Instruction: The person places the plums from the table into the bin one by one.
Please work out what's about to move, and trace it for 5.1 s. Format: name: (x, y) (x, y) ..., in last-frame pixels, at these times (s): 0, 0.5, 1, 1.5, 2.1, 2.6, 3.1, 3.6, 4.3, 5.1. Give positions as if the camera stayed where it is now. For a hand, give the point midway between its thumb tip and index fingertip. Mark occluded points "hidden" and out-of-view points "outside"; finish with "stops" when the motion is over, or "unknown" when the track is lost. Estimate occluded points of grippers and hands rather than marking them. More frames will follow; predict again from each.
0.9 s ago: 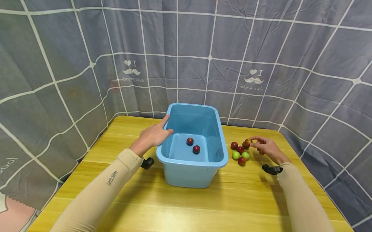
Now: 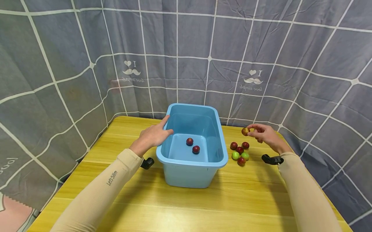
red and yellow plum: (245, 131) (242, 125) (237, 118) (228, 112) (213, 110) (204, 112) (202, 116) (198, 145) stops
right hand: (246, 131) (243, 125) (238, 117) (229, 112) (212, 109) (203, 111) (201, 116) (202, 115) (218, 117) (235, 123)

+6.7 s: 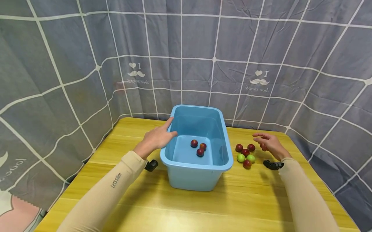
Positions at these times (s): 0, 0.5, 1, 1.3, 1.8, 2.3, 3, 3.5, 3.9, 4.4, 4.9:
dark red plum: (251, 148) (251, 148) (251, 148) (251, 148) (251, 148) (252, 148) (253, 148) (253, 147) (254, 144) (255, 140) (255, 136)
right hand: (252, 138) (252, 142) (251, 145) (250, 145) (249, 146) (249, 147) (251, 147) (251, 146) (252, 144) (254, 140) (253, 135)

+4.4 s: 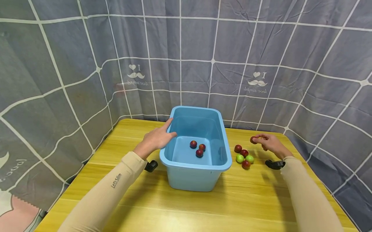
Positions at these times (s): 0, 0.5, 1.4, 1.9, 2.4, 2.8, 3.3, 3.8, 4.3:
dark red plum: (253, 140) (253, 136) (239, 121) (224, 116) (207, 116) (200, 123) (195, 129) (193, 133) (193, 150)
right hand: (252, 140) (251, 136) (236, 122) (220, 116) (204, 118) (197, 124) (191, 129) (189, 134) (192, 129)

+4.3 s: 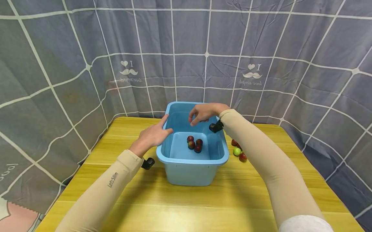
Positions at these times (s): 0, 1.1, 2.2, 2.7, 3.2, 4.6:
right hand: (188, 125) (218, 122) (244, 133) (247, 141) (248, 146) (246, 151)

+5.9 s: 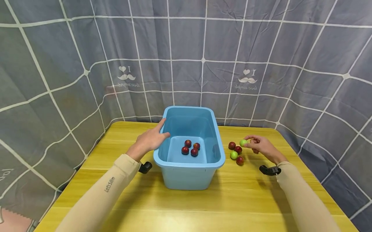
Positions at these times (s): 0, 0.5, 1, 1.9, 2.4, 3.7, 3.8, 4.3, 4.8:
green plum: (244, 143) (241, 132) (237, 124) (217, 115) (206, 113) (195, 119) (192, 140) stops
right hand: (243, 143) (240, 132) (236, 124) (217, 115) (207, 114) (196, 117) (196, 116) (202, 116) (217, 119)

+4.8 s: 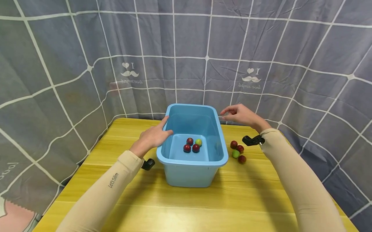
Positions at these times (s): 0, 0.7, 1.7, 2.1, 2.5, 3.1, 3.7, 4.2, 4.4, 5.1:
red plum: (242, 159) (242, 159) (242, 159) (242, 159) (242, 159) (242, 159) (243, 157) (246, 154) (246, 151) (239, 134)
right hand: (220, 117) (239, 130) (245, 149) (244, 154) (242, 157) (242, 158) (243, 157) (246, 154) (246, 150) (240, 133)

